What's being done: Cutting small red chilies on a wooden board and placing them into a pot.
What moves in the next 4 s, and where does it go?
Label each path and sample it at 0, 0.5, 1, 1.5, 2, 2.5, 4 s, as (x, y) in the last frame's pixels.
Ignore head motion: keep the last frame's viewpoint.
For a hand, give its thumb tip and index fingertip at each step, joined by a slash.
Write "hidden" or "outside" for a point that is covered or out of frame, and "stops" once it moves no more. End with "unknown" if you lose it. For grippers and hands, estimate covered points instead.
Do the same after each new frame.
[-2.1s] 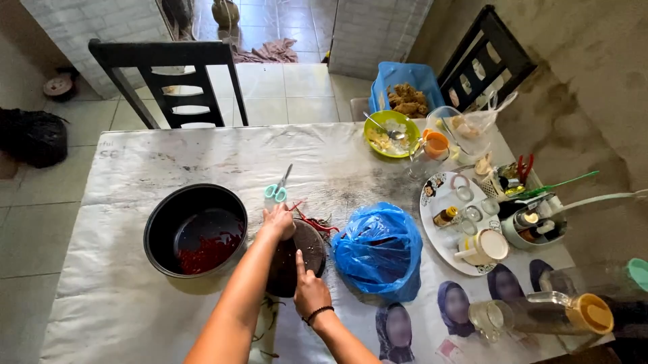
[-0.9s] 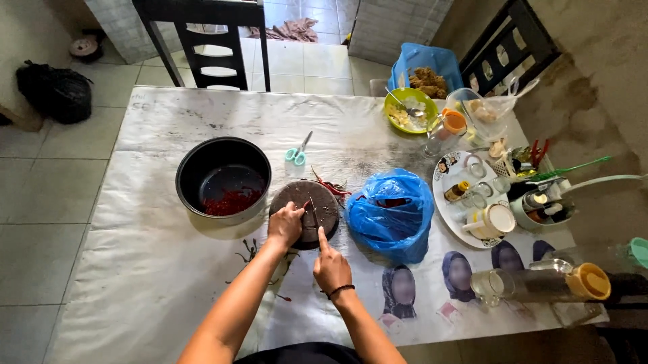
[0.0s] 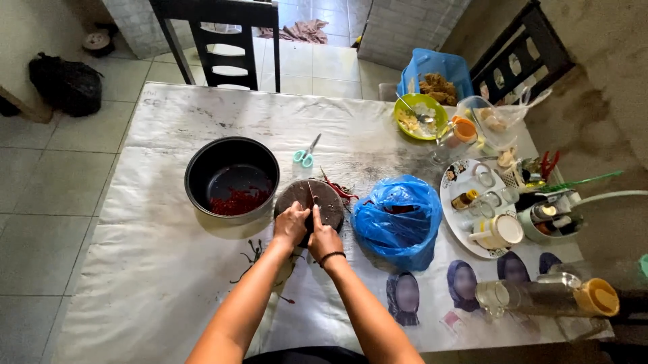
kitchen knife: (313, 198) (318, 218) (312, 215) (309, 192) (313, 202) (309, 205) (315, 219)
right hand: (314, 235)/(318, 203) (322, 260)/(326, 227) (318, 257)/(318, 223) (310, 229)/(314, 197) (317, 243)/(320, 209) (311, 245)/(315, 212) (323, 257)/(324, 224)

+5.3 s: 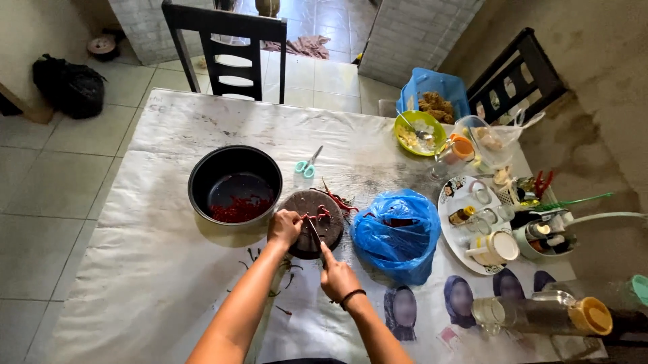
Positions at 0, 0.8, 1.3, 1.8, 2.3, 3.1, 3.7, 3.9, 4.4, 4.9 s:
kitchen knife: (316, 235) (308, 204) (311, 231) (307, 211) (300, 210) (330, 221) (335, 215) (327, 223) (322, 220) (288, 186)
small red chili: (315, 215) (323, 211) (318, 215) (321, 215) (322, 215) (322, 215) (322, 217) (320, 217) (319, 214) (281, 175)
left hand: (302, 221)/(299, 220) (299, 222)/(302, 218) (297, 217)/(292, 215) (296, 220)/(293, 215) (299, 217)/(291, 211) (293, 235)/(287, 226) (314, 228)/(312, 202) (316, 225)/(318, 211) (313, 217)/(319, 211) (279, 178)/(280, 169)
right hand: (327, 271)/(325, 240) (308, 241)/(314, 210) (317, 269)/(320, 235) (313, 251)/(314, 219) (309, 248)/(305, 216) (332, 256)/(335, 225) (343, 245)/(340, 223) (336, 247)/(335, 226) (327, 248)/(329, 226) (301, 209)/(297, 185)

